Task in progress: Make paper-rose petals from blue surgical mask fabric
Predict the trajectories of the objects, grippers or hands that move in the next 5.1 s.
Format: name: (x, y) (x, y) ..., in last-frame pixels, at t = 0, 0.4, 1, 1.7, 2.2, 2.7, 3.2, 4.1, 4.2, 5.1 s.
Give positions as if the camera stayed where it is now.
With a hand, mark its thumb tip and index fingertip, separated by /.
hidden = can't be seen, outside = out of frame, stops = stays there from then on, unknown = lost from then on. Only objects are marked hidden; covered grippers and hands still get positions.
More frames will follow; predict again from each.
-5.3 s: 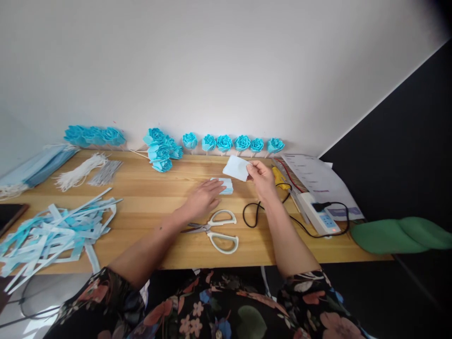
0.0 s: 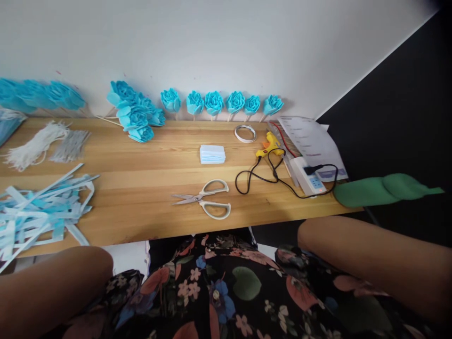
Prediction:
stack of blue mask fabric squares: (213, 154) (213, 154) (212, 153) (205, 150) (201, 148) stops

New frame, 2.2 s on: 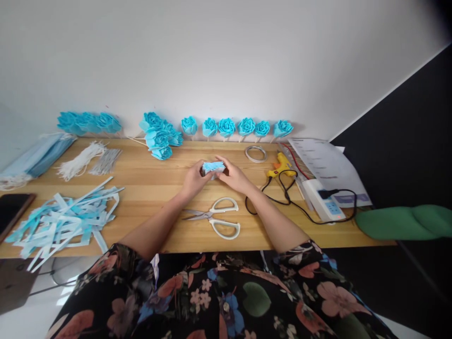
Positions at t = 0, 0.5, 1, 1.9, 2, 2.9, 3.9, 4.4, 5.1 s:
right hand: (217, 173)/(214, 157) (219, 177)/(217, 147) (216, 173)/(211, 160) (231, 165)/(229, 171) (231, 169)/(229, 175) (215, 175)/(213, 169) (219, 170)/(220, 172) (221, 170)/(220, 169) (217, 175)/(218, 168)

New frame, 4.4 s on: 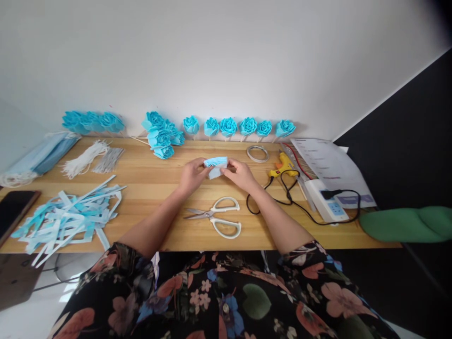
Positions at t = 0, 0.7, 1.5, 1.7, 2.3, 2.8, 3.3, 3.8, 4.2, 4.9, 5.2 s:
left hand: (213, 166)/(210, 168) (213, 172)/(212, 167) (212, 171)/(210, 172) (212, 171)/(210, 172) (214, 165)/(212, 165) (217, 168)/(214, 165) (210, 165)/(211, 162) (208, 165)/(208, 163) (210, 167)/(215, 160) (208, 167)/(210, 165) (207, 167)/(209, 165)
right hand: (222, 169)/(221, 169) (218, 174)/(220, 167) (220, 172)/(222, 172) (219, 174)/(222, 173) (221, 168)/(222, 168) (224, 168)/(224, 167) (227, 166)/(221, 160) (228, 170)/(218, 166) (226, 165)/(221, 156) (227, 170)/(219, 168) (228, 171)/(217, 170)

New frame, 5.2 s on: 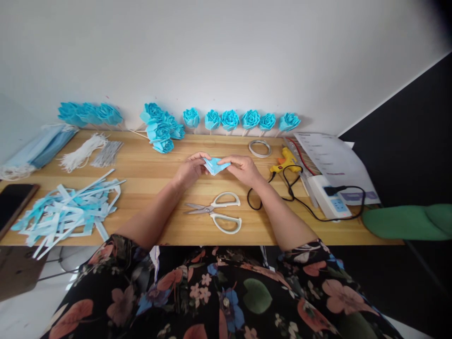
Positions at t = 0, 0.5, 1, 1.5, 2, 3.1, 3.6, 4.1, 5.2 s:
stack of blue mask fabric squares: (215, 166) (214, 166) (210, 164) (212, 167) (216, 164) (223, 164) (221, 155) (213, 159) (215, 157)
left hand: (207, 161)/(209, 159) (214, 161)/(211, 150) (208, 159)/(209, 148) (214, 165)/(211, 151) (214, 164)/(216, 152) (220, 167)/(223, 149) (202, 149)/(204, 139) (201, 145)/(211, 156) (201, 147)/(207, 147)
right hand: (229, 166)/(217, 165) (229, 166)/(217, 166) (224, 167)/(218, 147) (217, 171)/(216, 169) (219, 167)/(218, 168) (225, 156)/(223, 165) (226, 160)/(226, 156) (224, 166)/(218, 165) (225, 163)/(220, 163)

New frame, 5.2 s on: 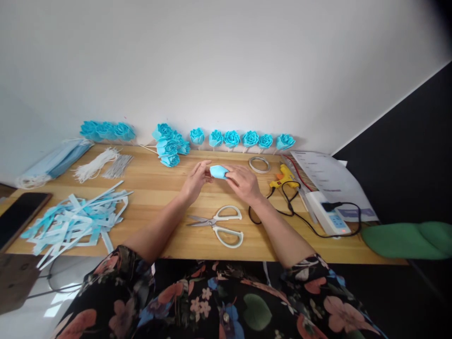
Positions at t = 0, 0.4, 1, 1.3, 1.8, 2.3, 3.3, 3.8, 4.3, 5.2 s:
left hand: (206, 163)/(211, 162) (221, 177)/(222, 173) (204, 162)/(216, 164) (217, 172)/(221, 166) (214, 168)/(221, 169) (213, 169)/(220, 164) (210, 169)/(213, 163) (218, 171)/(220, 166) (215, 178)/(216, 174) (220, 182)/(219, 177)
right hand: (228, 178)/(223, 178) (225, 181)/(219, 180) (225, 181)/(221, 180) (224, 181)/(218, 181) (221, 180)/(219, 179) (223, 178)/(224, 175) (223, 178)/(221, 162) (226, 174)/(224, 170) (225, 180)/(223, 172) (226, 177)/(224, 165)

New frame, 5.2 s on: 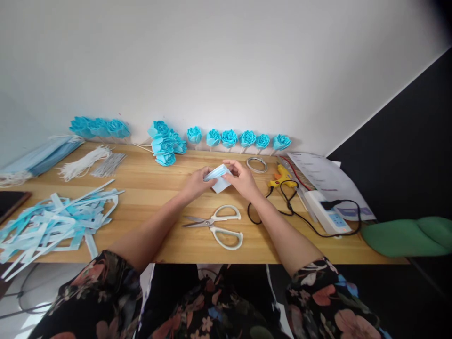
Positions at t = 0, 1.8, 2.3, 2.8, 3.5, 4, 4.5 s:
left hand: (218, 180)/(217, 176) (214, 180)/(213, 173) (214, 179)/(213, 171) (216, 176)/(213, 174) (218, 176)/(215, 167) (215, 172)/(213, 169) (217, 175)/(215, 172)

